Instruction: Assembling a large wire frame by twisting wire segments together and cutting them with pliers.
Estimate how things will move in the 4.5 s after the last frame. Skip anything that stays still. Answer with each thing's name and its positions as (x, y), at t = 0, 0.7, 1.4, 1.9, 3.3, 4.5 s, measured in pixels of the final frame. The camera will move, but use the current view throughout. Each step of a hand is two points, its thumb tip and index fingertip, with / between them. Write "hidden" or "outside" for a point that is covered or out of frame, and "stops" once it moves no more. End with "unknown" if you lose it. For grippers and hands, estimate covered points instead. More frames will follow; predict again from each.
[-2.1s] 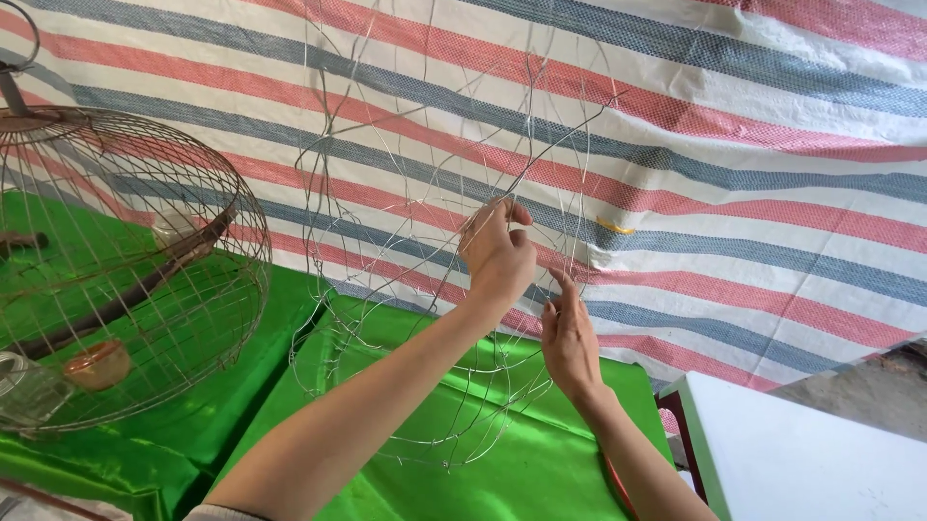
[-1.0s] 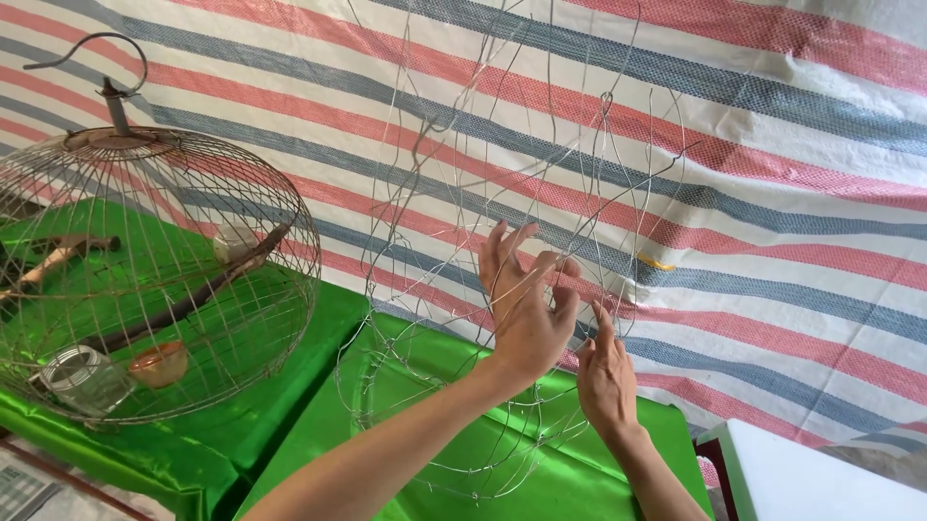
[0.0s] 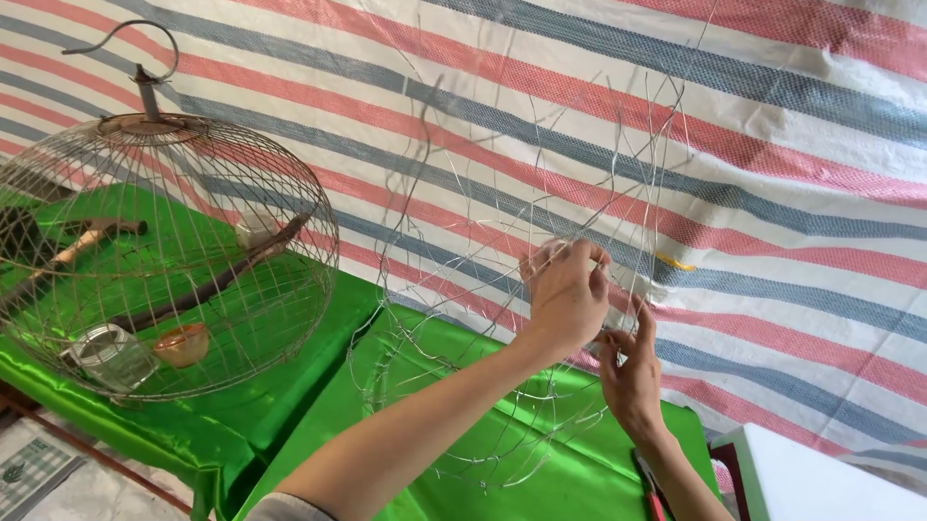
large silver wire frame: (514, 297) (533, 303) (531, 305) (524, 307) (528, 301) (539, 308)
left hand: (600, 279)/(606, 270) (606, 391)/(615, 354) (421, 289)/(395, 268) (423, 291)/(393, 278) (413, 279)/(397, 278) (425, 296)/(402, 266)
right hand: (605, 344)/(632, 298) (648, 349)/(674, 320) (660, 335)/(655, 342) (618, 358)/(640, 338) (628, 347)/(656, 336) (673, 373)/(687, 350)

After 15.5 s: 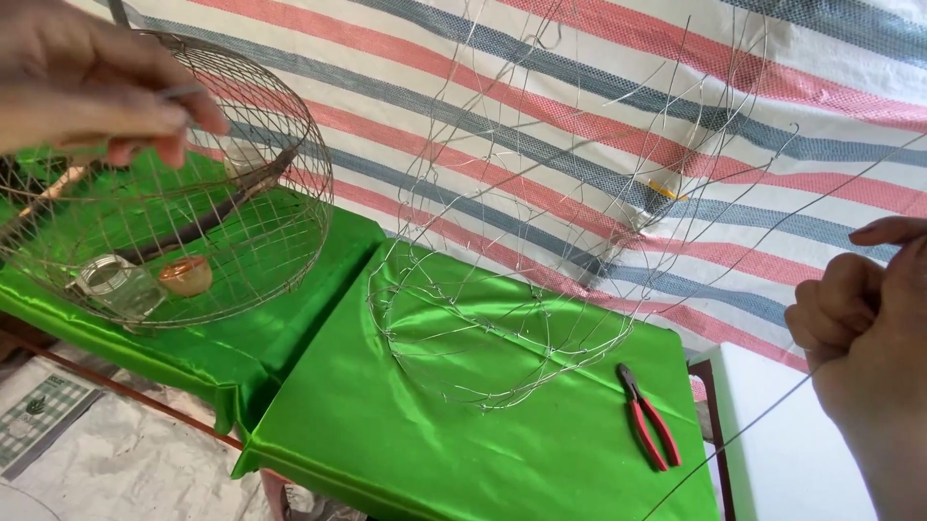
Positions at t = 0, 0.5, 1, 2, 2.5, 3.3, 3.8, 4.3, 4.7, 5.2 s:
long thin wire segment: (797, 386) (787, 380) (797, 376) (743, 388) (733, 392) (765, 292) (728, 258) (687, 271) (656, 290) (654, 299)
right hand: (912, 218)/(855, 238) (884, 222)/(832, 244) (875, 212)/(854, 236) (848, 250)/(784, 250) (779, 289)/(731, 287) outside/(878, 146) outside/(902, 59) (902, 32)/(877, 10) (880, 86)/(844, 65) (872, 60)/(852, 80)

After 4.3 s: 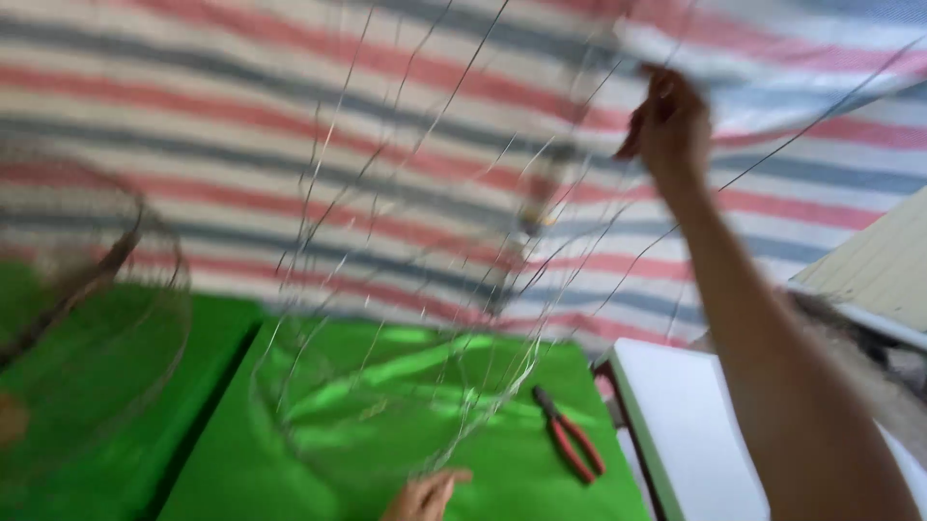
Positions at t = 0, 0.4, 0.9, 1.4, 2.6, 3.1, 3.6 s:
long thin wire segment: (558, 297) (537, 319) (540, 325) (522, 322) (518, 347) stops
left hand: (448, 483)/(470, 481) (438, 511)/(453, 504) outside/(427, 517) (384, 510)/(394, 518) unknown
right hand: (656, 86)/(636, 70) (656, 124)/(629, 110) (652, 101)/(643, 117) (660, 106)/(637, 95) (617, 126)/(585, 134) (602, 152)/(579, 139) (618, 126)/(600, 112)

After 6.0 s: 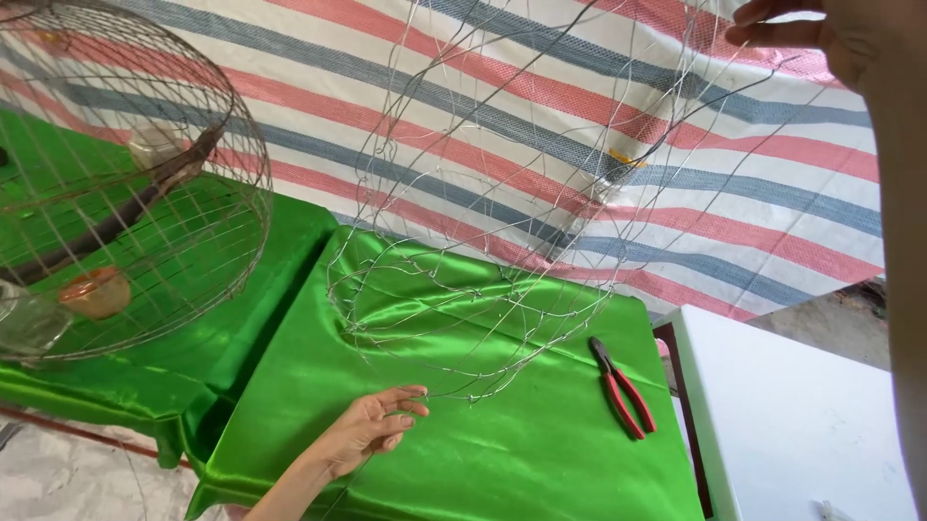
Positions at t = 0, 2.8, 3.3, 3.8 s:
long thin wire segment: (601, 268) (592, 259) (592, 257) (584, 259)

